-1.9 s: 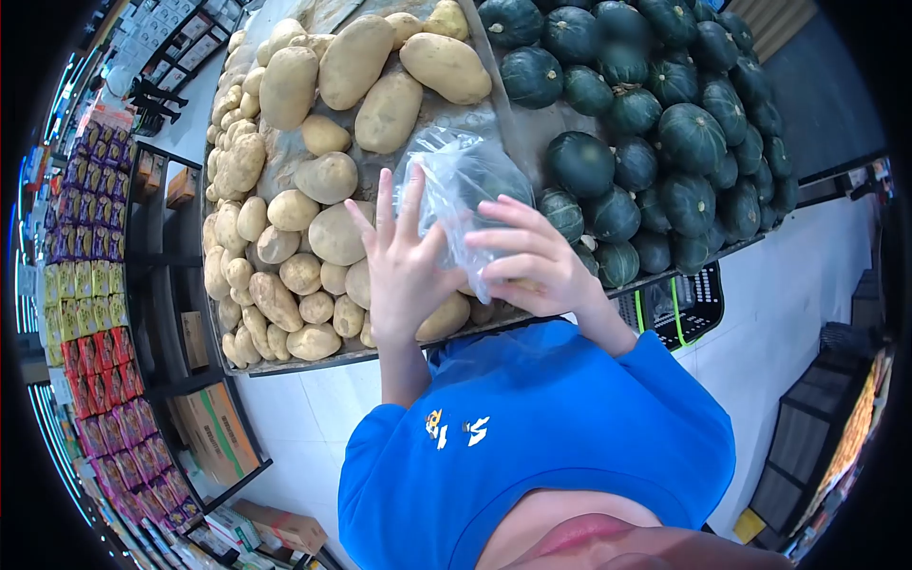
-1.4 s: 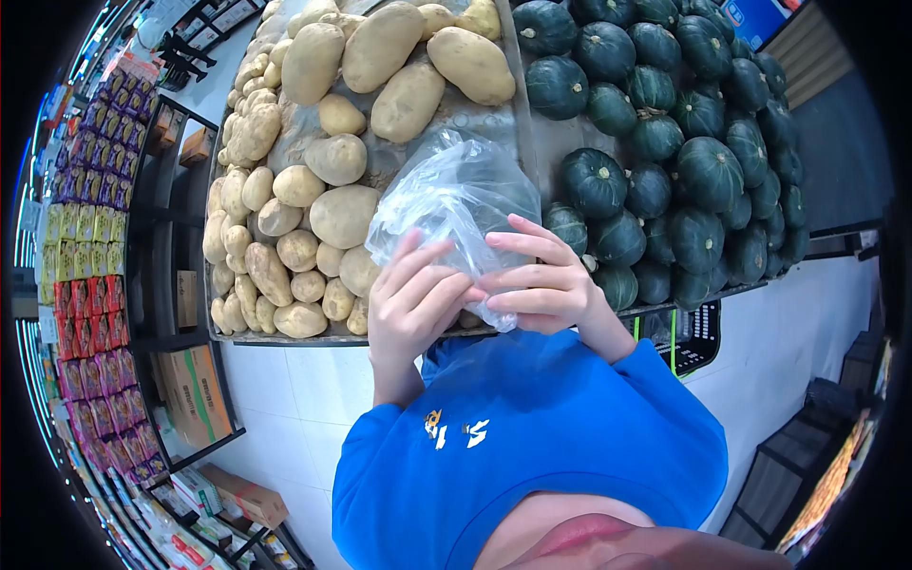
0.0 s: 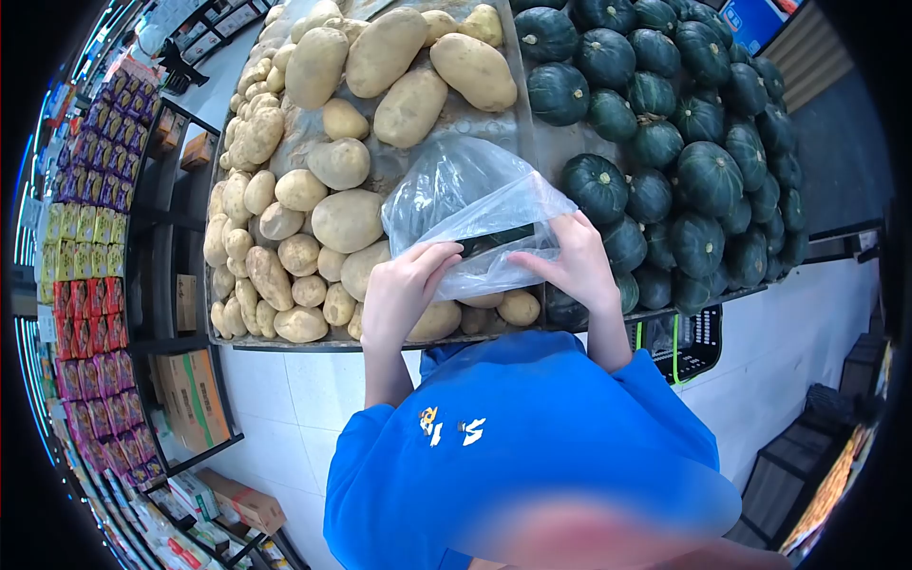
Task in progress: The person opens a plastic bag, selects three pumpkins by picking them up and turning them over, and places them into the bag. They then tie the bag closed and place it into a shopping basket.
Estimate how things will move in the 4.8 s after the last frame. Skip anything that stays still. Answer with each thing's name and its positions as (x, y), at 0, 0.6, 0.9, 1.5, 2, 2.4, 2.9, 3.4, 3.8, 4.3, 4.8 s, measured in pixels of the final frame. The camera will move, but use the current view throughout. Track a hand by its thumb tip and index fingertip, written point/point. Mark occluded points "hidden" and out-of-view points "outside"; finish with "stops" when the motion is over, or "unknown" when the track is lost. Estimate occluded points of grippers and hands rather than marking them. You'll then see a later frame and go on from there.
clear plastic bag: (467, 221) (460, 215) (455, 214) (457, 204) (453, 195) (454, 198) (453, 195) (450, 201) (454, 204) (457, 201) (465, 204)
large ribbed green pumpkin: (435, 228) (435, 228) (435, 228) (432, 221) (433, 220) (431, 220) (435, 223) (439, 225) (433, 222) (422, 213) (436, 222)
left hand: (459, 261)/(450, 251) (451, 250)/(409, 199) (435, 257)/(402, 200) (433, 254)/(402, 191) (431, 253)/(409, 189) (433, 243)/(401, 186) (427, 241)/(402, 184) (427, 244)/(396, 190) (428, 244)/(395, 190) (423, 241)/(392, 190) (425, 268)/(394, 208)
right hand: (512, 265)/(532, 210) (492, 264)/(497, 202) (472, 252)/(473, 188) (469, 251)/(467, 195) (464, 249)/(464, 198) (464, 254)/(473, 209) (478, 259)/(477, 227) (489, 264)/(483, 237) (482, 253)/(479, 217) (417, 243)/(420, 187) (430, 259)/(428, 194)

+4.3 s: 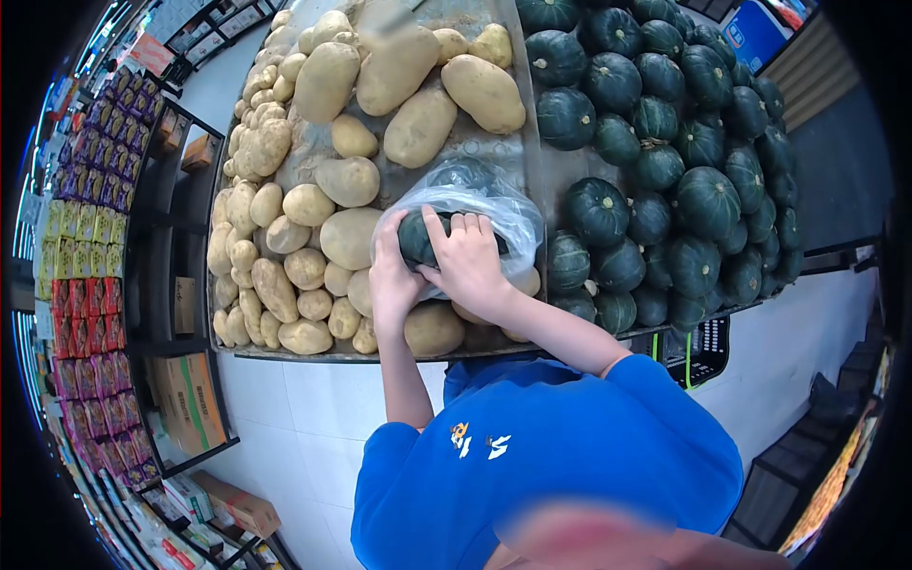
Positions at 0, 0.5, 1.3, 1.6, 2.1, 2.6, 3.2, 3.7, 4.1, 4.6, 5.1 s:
clear plastic bag: (463, 221) (472, 225) (447, 243) stops
large ribbed green pumpkin: (432, 237) (442, 252) (579, 291) (626, 300) (648, 249) (639, 195) stops
left hand: (431, 261)/(402, 211) (433, 289)/(404, 230) (576, 357)/(531, 276) (621, 355)/(603, 290) (651, 303)/(631, 232) (642, 244)/(627, 173) (643, 244)/(629, 173) (641, 245)/(609, 162) (640, 247)/(611, 167) (640, 245)/(623, 173) (639, 246)/(618, 177)
right hand: (425, 264)/(429, 210) (440, 283)/(440, 222) (607, 285)/(609, 234) (654, 290)/(653, 250) (671, 229)/(665, 205) (664, 188)/(664, 165) (666, 187)/(668, 165) (662, 193)/(669, 168) (666, 191)/(668, 168) (668, 206)/(671, 182) (669, 206)/(672, 181)

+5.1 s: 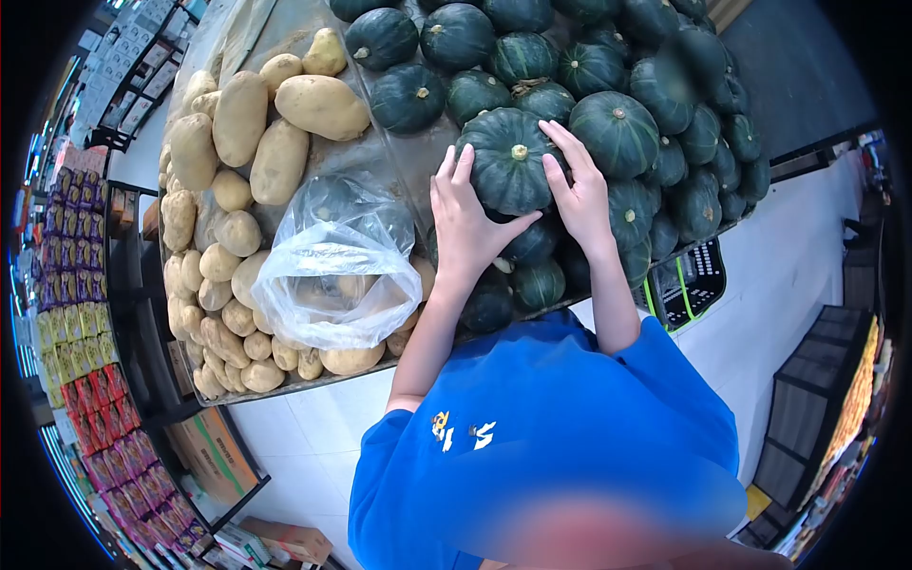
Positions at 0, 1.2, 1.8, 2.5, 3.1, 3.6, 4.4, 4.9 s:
clear plastic bag: (339, 264) (344, 236) (325, 249) (325, 249) (325, 249) (325, 249) (325, 249) (358, 252)
round striped green pumpkin: (332, 201) (338, 221) (327, 222) (357, 262) (533, 89) (543, 74) stops
small dark green pumpkin: (386, 227) (386, 227) (386, 227) (386, 227) (386, 227) (386, 227) (386, 227) (361, 260)
left hand: (528, 213)/(464, 146) (355, 254)/(296, 225) (353, 242)/(282, 221) (416, 311)/(282, 261) (564, 144)/(494, 44) (568, 122)/(524, 33) (329, 245)/(298, 224) (382, 276)/(328, 240)
right hand: (545, 157)/(545, 125) (345, 240)/(330, 183) (309, 211)/(329, 176) (351, 241)/(354, 187) (562, 71)/(570, 42) (570, 58)/(568, 41) (435, 151)/(416, 143) (385, 281)/(381, 241)

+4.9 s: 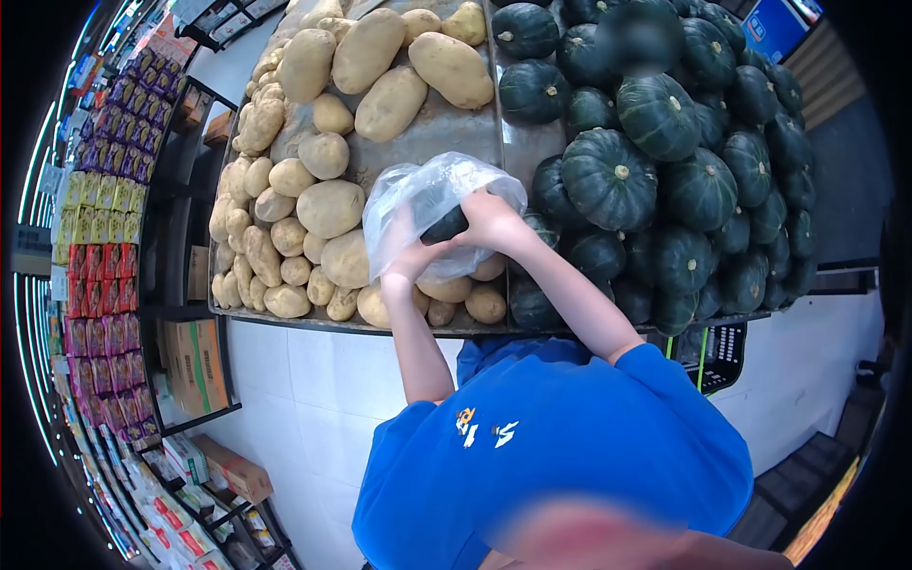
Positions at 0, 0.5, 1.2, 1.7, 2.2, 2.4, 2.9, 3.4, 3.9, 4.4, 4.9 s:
clear plastic bag: (439, 214) (436, 217) (423, 201) (423, 201) (423, 201) (423, 201) (423, 201) (424, 216) (468, 269) (633, 321) (636, 369)
small dark green pumpkin: (442, 221) (422, 215) (522, 240) (552, 108) (529, 128) stops
left hand: (454, 243)/(415, 191) (453, 265)/(419, 213) (543, 310)/(474, 188) (567, 147)/(516, 79) (544, 163)/(493, 101) (547, 168)/(492, 103) (505, 277)/(496, 231) (425, 292)/(411, 249) (438, 304)/(415, 282) (583, 390)/(600, 382) (586, 416)/(601, 400)
right hand: (456, 249)/(462, 212) (431, 262)/(427, 185) (521, 267)/(521, 178) (557, 118)/(582, 71) (536, 148)/(538, 92) (540, 151)/(535, 92) (535, 210)/(525, 179) (492, 261)/(474, 254) (554, 339)/(544, 339) (644, 394)/(644, 401) (604, 419)/(603, 413)

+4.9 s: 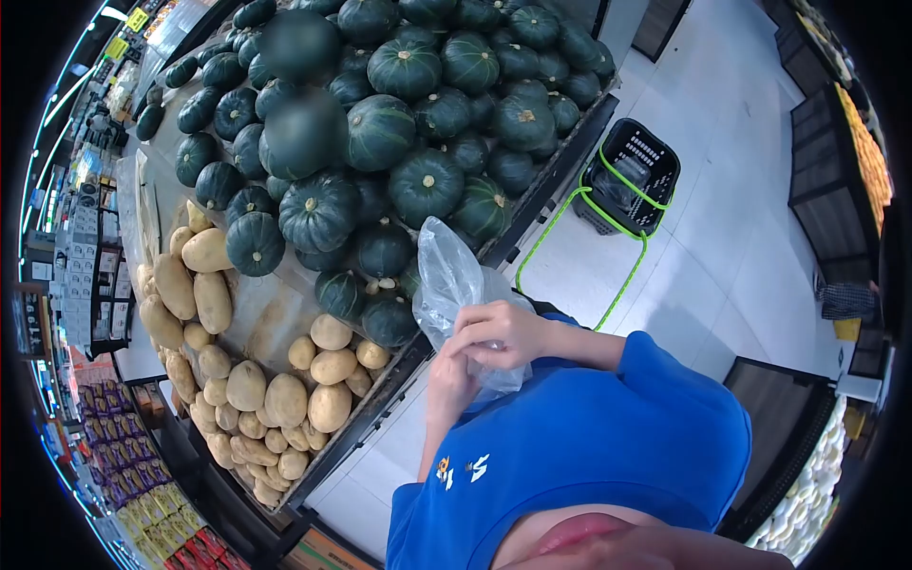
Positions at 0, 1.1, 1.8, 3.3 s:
clear plastic bag: (463, 296) (470, 339) (577, 374) (588, 373)
left hand: (486, 360)/(474, 341) (481, 387)/(476, 379) (564, 412)/(570, 398) (534, 301)/(525, 303)
right hand: (471, 358)/(453, 358) (491, 415)/(458, 439) (588, 420)/(577, 414) (597, 407)/(606, 379)

